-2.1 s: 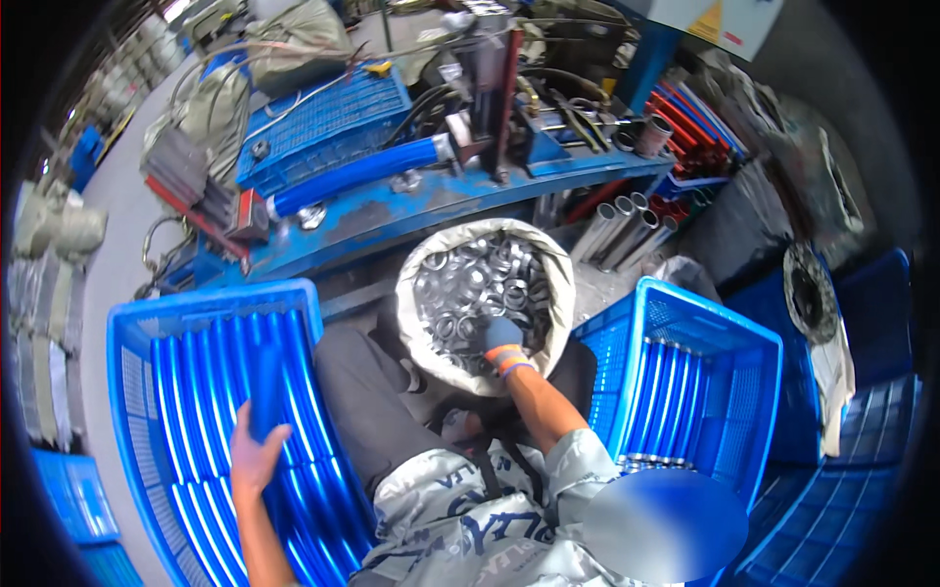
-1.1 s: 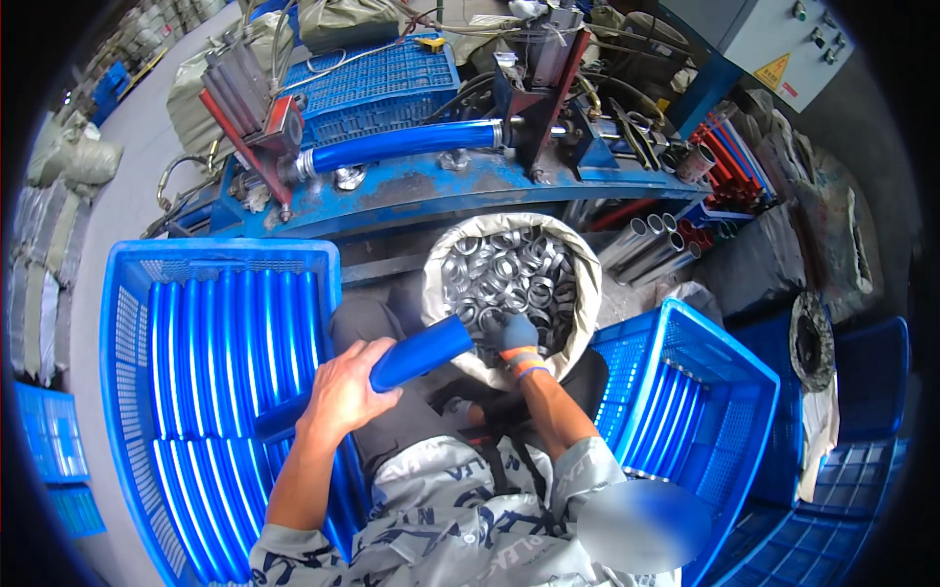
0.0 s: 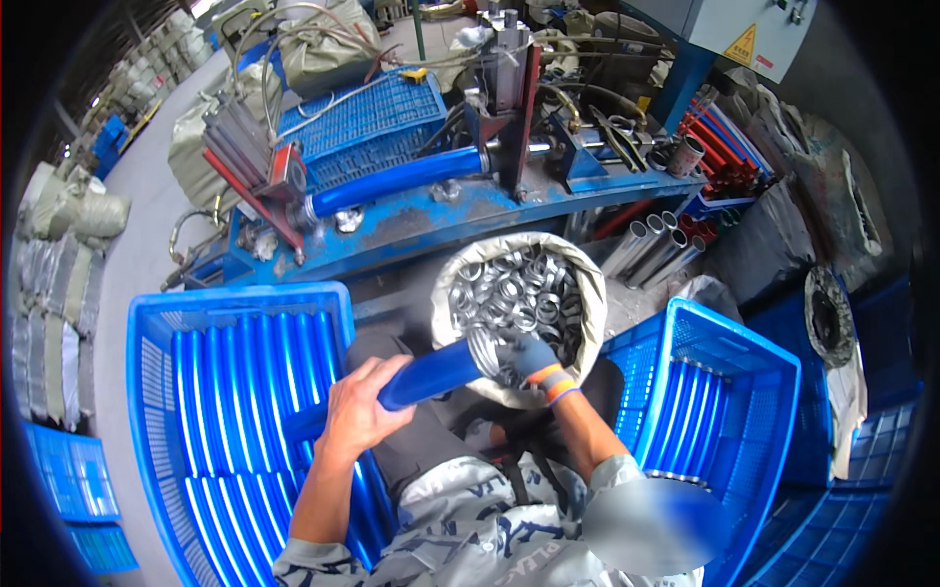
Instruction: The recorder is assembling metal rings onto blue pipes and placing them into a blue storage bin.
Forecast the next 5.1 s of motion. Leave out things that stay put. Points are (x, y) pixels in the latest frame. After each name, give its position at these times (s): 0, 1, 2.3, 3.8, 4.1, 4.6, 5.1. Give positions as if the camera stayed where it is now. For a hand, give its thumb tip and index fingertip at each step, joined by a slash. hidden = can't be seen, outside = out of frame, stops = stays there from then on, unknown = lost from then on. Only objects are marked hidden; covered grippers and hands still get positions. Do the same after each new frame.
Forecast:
blue metal pipe: (397, 178) (397, 178) (333, 147) (740, 459) (717, 532) (685, 503) (583, 533)
blue metal pipe: (388, 390) (369, 379) (300, 344) (365, 190) (392, 192) stops
silver metal ring: (483, 352) (235, 402) (213, 385) hidden hidden hidden hidden
silver metal ring: hidden (496, 356) (407, 304) hidden hidden hidden hidden
left hand: (408, 406)/(403, 364) (302, 392)/(327, 376) (279, 361)/(298, 348) (325, 182)/(340, 193) (356, 201)/(361, 212) (384, 234)/(378, 230) (375, 256)/(369, 246)
right hand: (497, 352)/(494, 334) (490, 388)/(496, 324) (424, 199)/(428, 146) (719, 472)/(743, 463) (695, 560)/(718, 559) (659, 536)/(672, 527) (564, 569)/(579, 560)

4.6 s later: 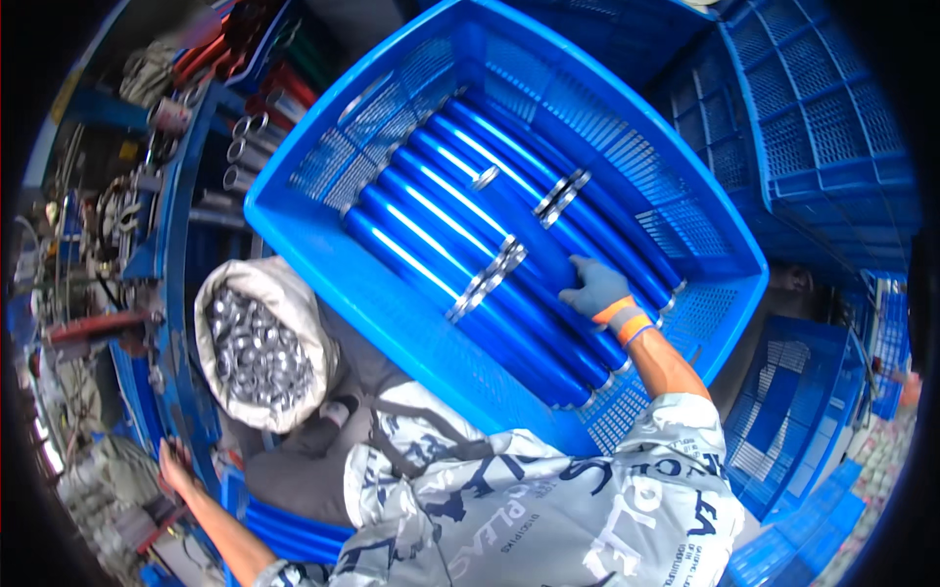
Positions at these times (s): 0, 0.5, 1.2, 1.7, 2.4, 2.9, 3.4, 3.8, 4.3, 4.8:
blue metal pipe: (540, 247) (504, 374) (470, 382) hidden hidden hidden hidden hidden hidden hidden
blue metal pipe: hidden hidden hidden hidden outside outside (158, 573) (166, 571) (164, 571) (169, 552)
silver metal ring: hidden hidden hidden hidden hidden (230, 385) (179, 473) (176, 485) outside outside
silver metal ring: hidden hidden hidden hidden hidden hidden hidden (213, 459) (244, 406) (212, 446)
left hand: (164, 438)/(166, 433) (179, 446)/(178, 441) (214, 478)/(211, 474) (336, 564)/(331, 571) outside outside (232, 543)/(202, 524) (235, 538)/(205, 518) (213, 547)/(210, 532) (224, 543)/(222, 521)
right hand: (572, 295)/(580, 265) (533, 417)/(545, 387) (376, 302)/(370, 279) (311, 364)/(303, 337) (305, 351)/(290, 339) (245, 356)/(240, 360) (200, 463)/(192, 415) (208, 473)/(190, 437) (239, 407)/(244, 403) (223, 459)/(204, 430)

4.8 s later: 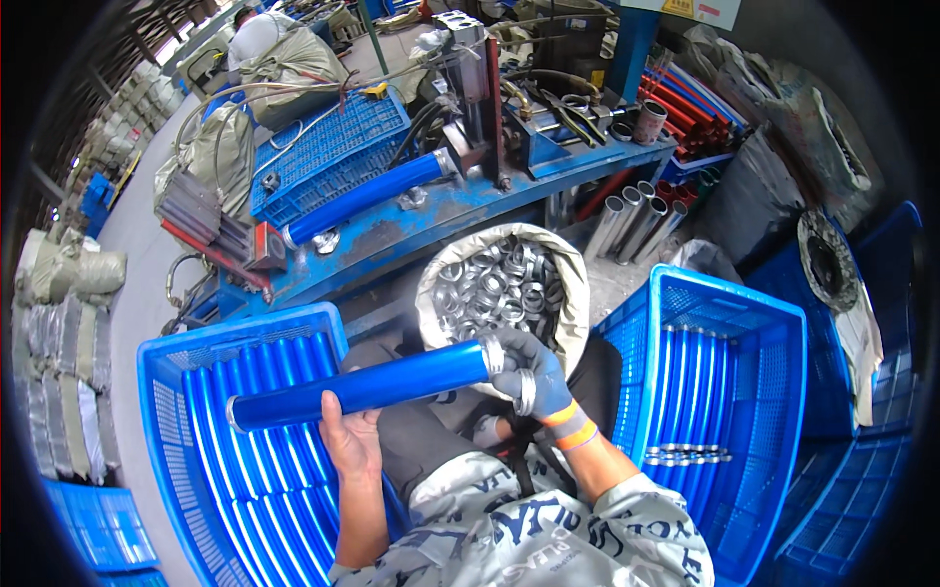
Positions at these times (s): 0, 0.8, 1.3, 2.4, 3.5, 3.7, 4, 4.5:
blue metal pipe: (366, 195) (366, 195) (292, 160) (726, 394) hidden hidden hidden hidden
blue metal pipe: (364, 387) (271, 367) (300, 319) (353, 188) (343, 187) stops
blue metal pipe: hidden hidden hidden hidden hidden hidden (236, 530) (287, 348)
silver metal ring: (288, 236) (288, 236) (196, 160) (759, 319) hidden hidden hidden hidden
silver metal ring: (233, 414) (202, 423) (222, 363) (277, 232) (271, 227) stops
silver metal ring: (492, 355) (375, 311) (419, 279) hidden hidden hidden (422, 152) (422, 152)
left hand: (324, 395)/(341, 373) (270, 394)/(294, 371) (309, 327)/(322, 318) (331, 189)/(352, 209) (231, 503)/(209, 500) (240, 509)/(217, 504) (251, 536)/(228, 526) (295, 378)/(267, 345)
right hand: (498, 381)/(494, 334) (397, 241)/(388, 211) (386, 175)/(374, 127) (694, 435)/(729, 422) (646, 311)/(661, 297) (524, 308)/(533, 280) (527, 299)/(528, 274) (539, 286)/(541, 287)

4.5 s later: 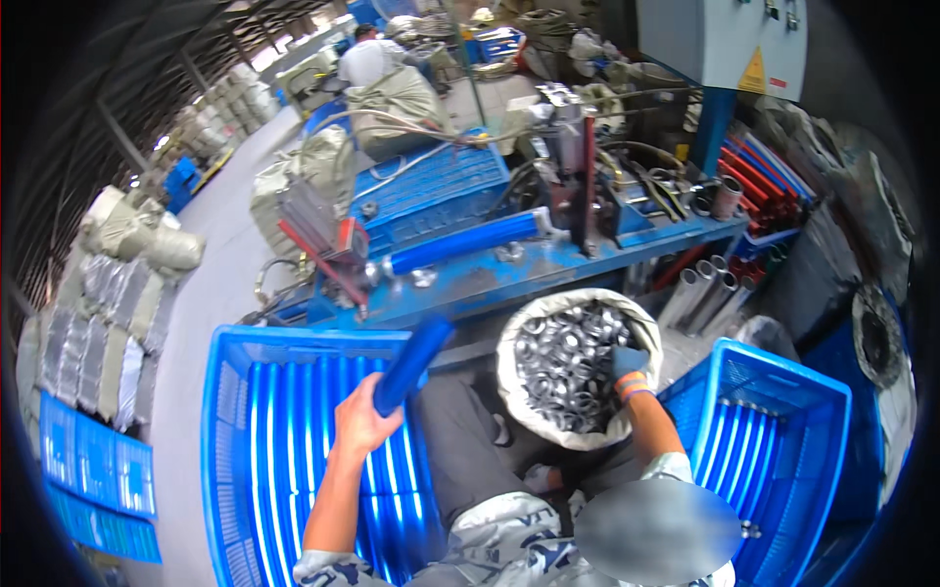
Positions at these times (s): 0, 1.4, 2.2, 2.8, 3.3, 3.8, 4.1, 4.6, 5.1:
blue metal pipe: (463, 242) (463, 242) (463, 242) (463, 242) (463, 242) (463, 242) (466, 239) (701, 172) (776, 462)
blue metal pipe: (397, 382) (485, 397) (458, 346) (462, 391) (453, 386) (389, 368) (396, 345) (443, 233) (471, 234)
silver metal ring: (388, 266) (388, 266) (388, 266) (388, 266) (388, 266) (388, 266) (395, 256) (677, 12) (810, 375)
silver metal ring: hidden (584, 385) (407, 273) (364, 390) (350, 392) (308, 398) (310, 379) (360, 266) (391, 257)
silver metal ring: hidden hidden hidden (565, 399) (553, 370) (460, 322) (470, 301) (521, 204) (543, 213)
left hand: (399, 409)/(376, 375) (454, 428)/(470, 390) (469, 401)/(449, 365) (431, 401)/(444, 393) (430, 400)/(436, 390) (359, 391)/(382, 379) (376, 371)/(397, 360) (444, 237)/(448, 242) (454, 238)/(462, 249)
right hand: (620, 355)/(621, 356) (580, 418)/(584, 354) (578, 407)/(584, 398) (575, 392)/(575, 390) (556, 401)/(558, 361) (474, 283)/(478, 252) (503, 231)/(497, 204) (679, 293)/(702, 245) (757, 499)/(784, 484)

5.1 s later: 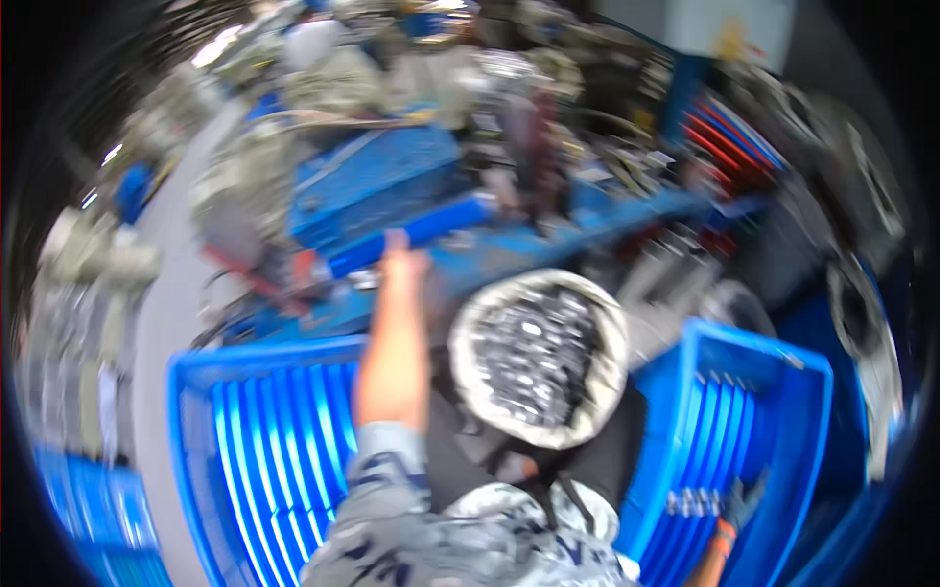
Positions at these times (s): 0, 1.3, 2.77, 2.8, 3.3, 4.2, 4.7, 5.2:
blue metal pipe: (408, 235) (367, 234) (367, 234) (367, 234) (367, 234) (367, 234) (340, 234) (343, 177)
blue metal pipe: hidden (262, 551) (357, 432) (358, 430) (334, 419) (348, 414) (287, 402) (332, 357)
silver metal ring: (325, 269) (290, 269) (290, 269) (290, 269) (290, 269) (290, 269) (268, 272) (261, 146)
silver metal ring: (488, 205) (446, 204) (446, 204) (446, 204) (446, 204) (446, 204) (425, 199) hidden
silver metal ring: hidden hidden (483, 400) (481, 396) (197, 378) (225, 426) (211, 448) (241, 389)
silver metal ring: hidden hidden (480, 438) (475, 436) (505, 411) (455, 401) (291, 348) (358, 312)
left hand: (392, 235)/(402, 245) (283, 555)/(270, 546) (359, 451)/(365, 404) (360, 450)/(365, 403) (311, 415)/(320, 392) (326, 419)/(336, 399) (259, 422)/(284, 399) (318, 361)/(330, 353)
right hand: (741, 478)/(767, 462) (521, 400)/(527, 389) (490, 426)/(483, 372) (488, 423)/(481, 370) (530, 388)/(511, 385) (479, 411)/(478, 365) (375, 245)/(376, 217) (411, 223)/(413, 170)

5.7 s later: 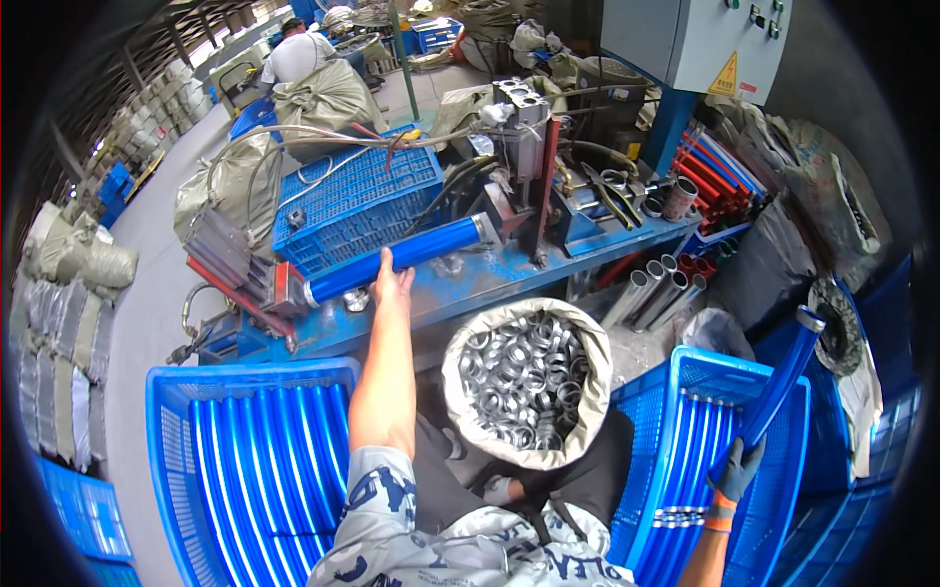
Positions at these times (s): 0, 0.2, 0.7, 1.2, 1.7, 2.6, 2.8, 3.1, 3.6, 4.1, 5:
blue metal pipe: (773, 399) (751, 416) (720, 465) hidden hidden hidden hidden hidden hidden hidden hidden
blue metal pipe: hidden hidden hidden hidden (204, 536) (392, 422) (395, 423) (397, 425) (395, 427) (394, 431) (341, 441)
silver metal ring: (809, 318) (775, 342) (729, 397) hidden hidden hidden hidden hidden hidden hidden hidden
silver metal ring: (483, 227) (479, 231) (473, 233) (468, 235) stops
silver metal ring: hidden hidden hidden hidden hidden (531, 394) (523, 388) (534, 386) (522, 396) (516, 404) (204, 392)
left hand: (387, 249)/(394, 258) (387, 251)/(395, 263) (299, 332)/(297, 329) (235, 536)/(218, 533) (226, 552)/(201, 542) (377, 454)/(371, 412) (377, 457)/(374, 414) (378, 458)/(377, 414) (381, 451)/(390, 405) (380, 454)/(394, 409) (313, 437)/(328, 412)
right hand: (742, 442)/(763, 428) (734, 463)/(760, 447) (695, 486)/(715, 471) (698, 407)/(702, 401) (487, 405)/(506, 398) (547, 397)/(528, 378) (546, 392)/(530, 377) (544, 391)/(528, 377) (512, 433)/(521, 373) (513, 442)/(514, 375) (499, 404)/(498, 399)

